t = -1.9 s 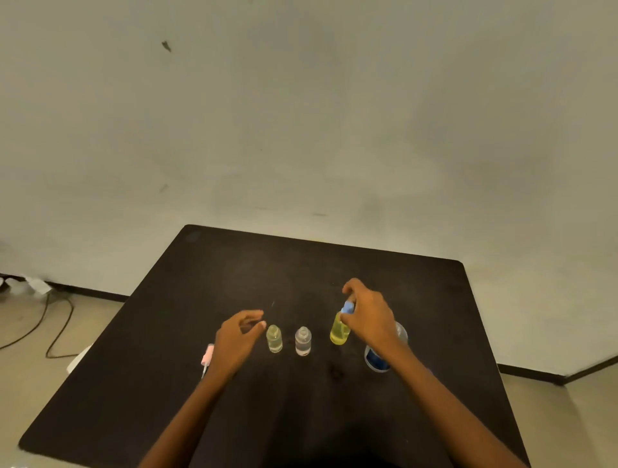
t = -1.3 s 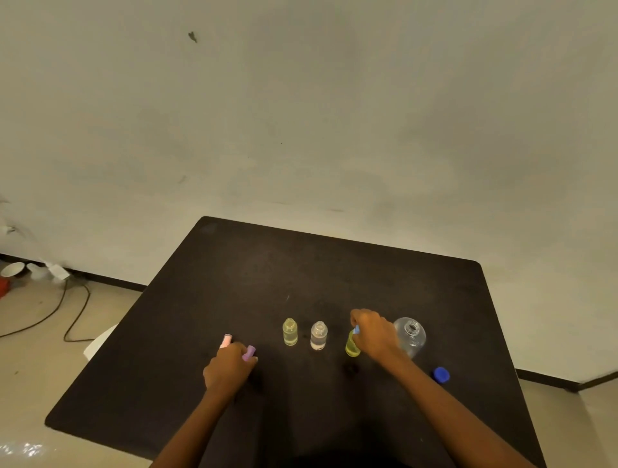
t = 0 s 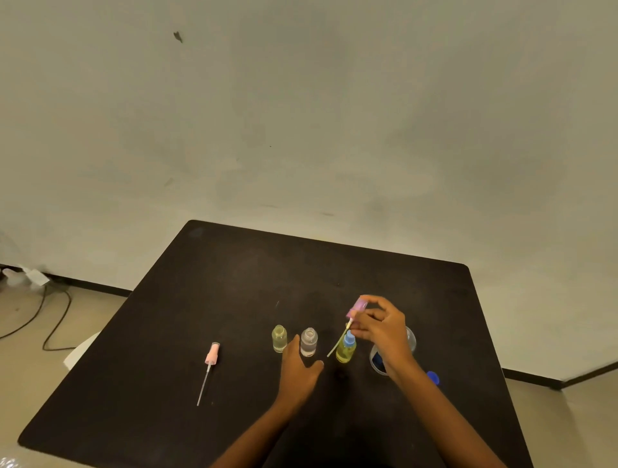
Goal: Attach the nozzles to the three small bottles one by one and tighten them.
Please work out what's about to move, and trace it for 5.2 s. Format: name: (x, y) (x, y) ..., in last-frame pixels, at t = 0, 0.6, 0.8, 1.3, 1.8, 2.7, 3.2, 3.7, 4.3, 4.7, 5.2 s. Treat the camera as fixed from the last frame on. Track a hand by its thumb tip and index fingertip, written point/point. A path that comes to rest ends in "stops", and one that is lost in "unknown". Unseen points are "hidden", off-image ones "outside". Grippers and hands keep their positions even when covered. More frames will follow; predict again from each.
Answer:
small clear bottle: (308, 343) (313, 340) (328, 322) (362, 292) (366, 288) (371, 290) (374, 293) stops
purple spray nozzle: (357, 308) (366, 304) (379, 280) (421, 217) (385, 248) (383, 252) (384, 254) stops
left hand: (320, 364)/(297, 333) (326, 342)/(317, 329) (343, 326)/(335, 310) (380, 299)/(367, 275) (388, 289)/(373, 265) (393, 284)/(385, 266) (396, 285)/(390, 268) stops
right hand: (353, 313)/(357, 299) (361, 310)/(366, 294) (373, 286)/(381, 270) (407, 226)/(435, 196) (377, 264)/(395, 216) (383, 262)/(397, 218) (384, 266)/(396, 228) (383, 269)/(397, 232) (388, 268)/(396, 226) stops

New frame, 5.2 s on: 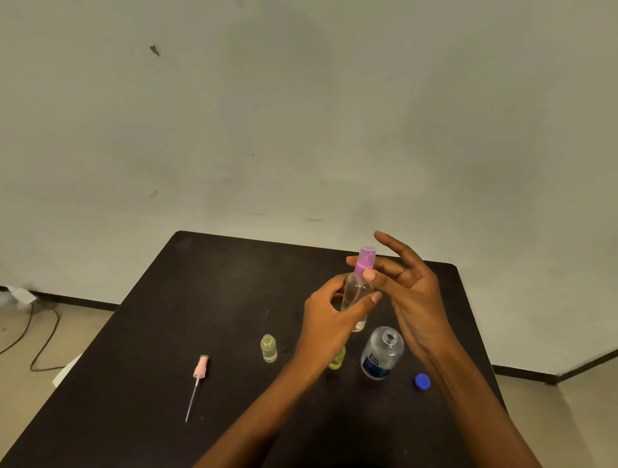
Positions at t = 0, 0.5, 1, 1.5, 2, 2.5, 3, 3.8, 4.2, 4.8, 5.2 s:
small clear bottle: (355, 300) (356, 299) (354, 302) (357, 312) (351, 305) (322, 315) (304, 348) (306, 352) stops
purple spray nozzle: (364, 262) (362, 260) (361, 262) (371, 275) (370, 277) (326, 285) (306, 337) stops
pink spray nozzle: (201, 367) (201, 367) (201, 367) (201, 367) (201, 367) (201, 367) (201, 367) (201, 367) (229, 356) (268, 342) (311, 343)
left hand: (378, 291)/(370, 274) (378, 291)/(369, 273) (367, 295)/(361, 276) (377, 313)/(372, 295) (368, 309)/(366, 291) (340, 312)/(330, 297) (315, 351)/(310, 339) (317, 366)/(303, 340) (221, 361)/(218, 357) (273, 352)/(269, 341) (321, 357)/(312, 338)
right hand: (366, 274)/(373, 234) (358, 275)/(373, 243) (351, 272)/(376, 261) (348, 282)/(362, 295) (350, 276)/(361, 295) (333, 288)/(344, 298) (340, 359)/(341, 354) (339, 361)/(345, 358) (323, 372)/(327, 374) (314, 360)/(313, 354) (311, 347)/(311, 326)

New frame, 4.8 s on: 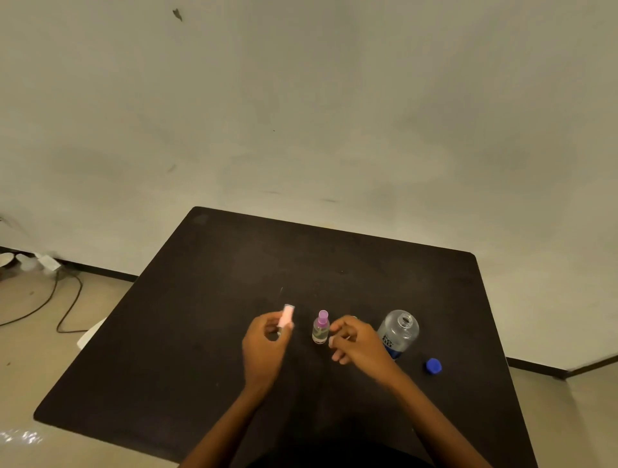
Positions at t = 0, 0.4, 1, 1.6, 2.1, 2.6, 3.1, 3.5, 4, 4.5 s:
small pale yellow bottle: (285, 323) (285, 323) (283, 322) (341, 256) (397, 238) (396, 230) (397, 226) stops
pink spray nozzle: (286, 317) (330, 321) (353, 304) (444, 201) (513, 95) (450, 144) (448, 147) (440, 153) (447, 154) (446, 160)
left hand: (289, 328)/(284, 317) (336, 336)/(328, 317) (291, 332)/(279, 314) (355, 260)/(347, 248) (412, 244)/(403, 230) (410, 232)/(401, 217) (413, 229)/(399, 209) (414, 224)/(408, 207) (415, 226)/(409, 208) (420, 231)/(413, 207)
right hand: (329, 338)/(328, 332) (327, 325)/(327, 305) (351, 307)/(353, 289) (431, 207)/(444, 187) (470, 121)/(499, 87) (413, 175)/(425, 138) (409, 190)/(415, 143) (409, 187)/(420, 139) (401, 195)/(420, 143) (390, 198)/(415, 148)

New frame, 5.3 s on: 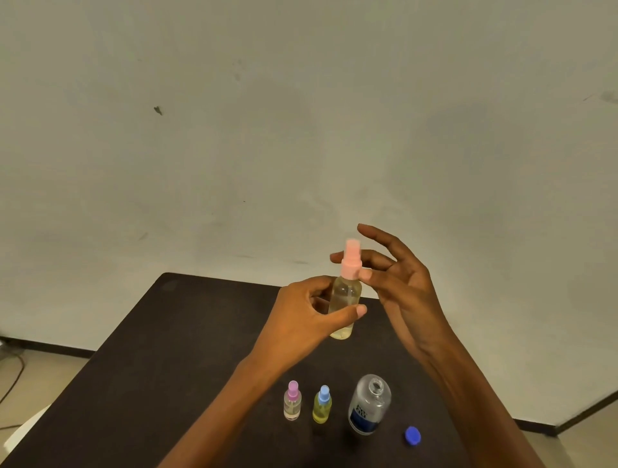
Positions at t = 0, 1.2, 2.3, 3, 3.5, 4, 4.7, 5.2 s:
right hand: (356, 268)/(357, 227) (347, 273)/(358, 227) (343, 271)/(353, 228) (346, 276)/(355, 233) (343, 273)/(354, 235) (348, 269)/(354, 232) (340, 279)/(355, 236) (339, 277)/(355, 232)

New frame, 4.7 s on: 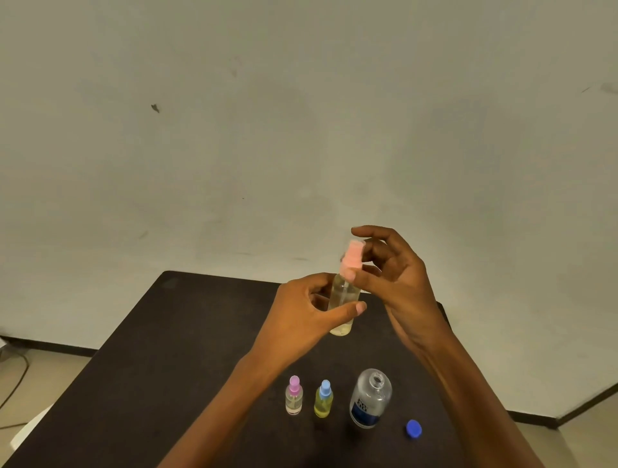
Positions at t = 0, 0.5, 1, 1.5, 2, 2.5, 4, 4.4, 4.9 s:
right hand: (339, 273)/(353, 230) (337, 271)/(353, 227) (344, 270)/(355, 226) (343, 273)/(356, 230) (342, 274)/(356, 229) (347, 269)/(352, 227) (345, 272)/(356, 228) (352, 267)/(352, 225) (344, 274)/(351, 239)

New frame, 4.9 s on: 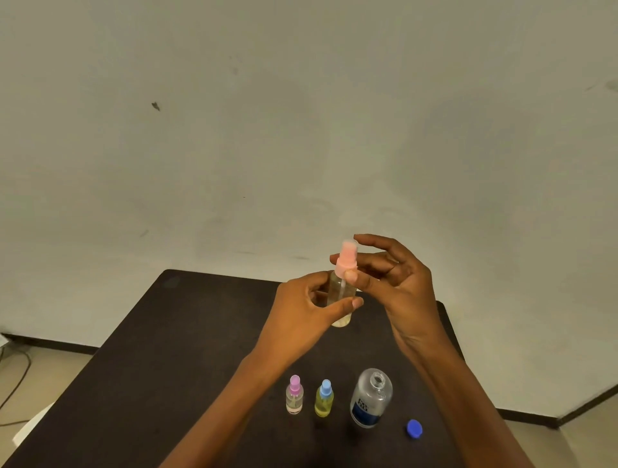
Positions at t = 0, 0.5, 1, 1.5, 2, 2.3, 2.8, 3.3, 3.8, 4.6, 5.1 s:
small clear bottle: (294, 400) (294, 400) (294, 400) (294, 400) (294, 400) (294, 400) (288, 398) (286, 395) (291, 386) (296, 398) (293, 400)
small pale yellow bottle: (341, 296) (336, 299) (341, 326) (332, 328) (275, 353) (254, 385) (259, 395) stops
purple spray nozzle: (295, 383) (295, 383) (295, 383) (295, 383) (295, 383) (295, 383) (290, 383) (291, 377) (294, 363) (297, 384) (295, 384)
pink spray nozzle: (347, 259) (340, 263) (359, 295) (352, 302) (274, 323) (254, 367) (258, 380) stops
left hand: (361, 295)/(355, 278) (354, 295)/(347, 286) (362, 331)/(364, 319) (346, 318)/(337, 295) (294, 338)/(287, 327) (266, 379)/(262, 364) (273, 401)/(257, 373) (303, 407)/(293, 376) (306, 387)/(304, 378) (307, 395)/(300, 387) (302, 429)/(291, 416)
right hand: (345, 274)/(352, 238) (334, 273)/(356, 250) (321, 301)/(351, 317) (330, 294)/(337, 318) (313, 302)/(321, 322) (305, 364)/(311, 368) (294, 388)/(292, 370) (289, 380)/(288, 373) (284, 358)/(293, 362) (325, 391)/(323, 380) (326, 393)/(324, 384)

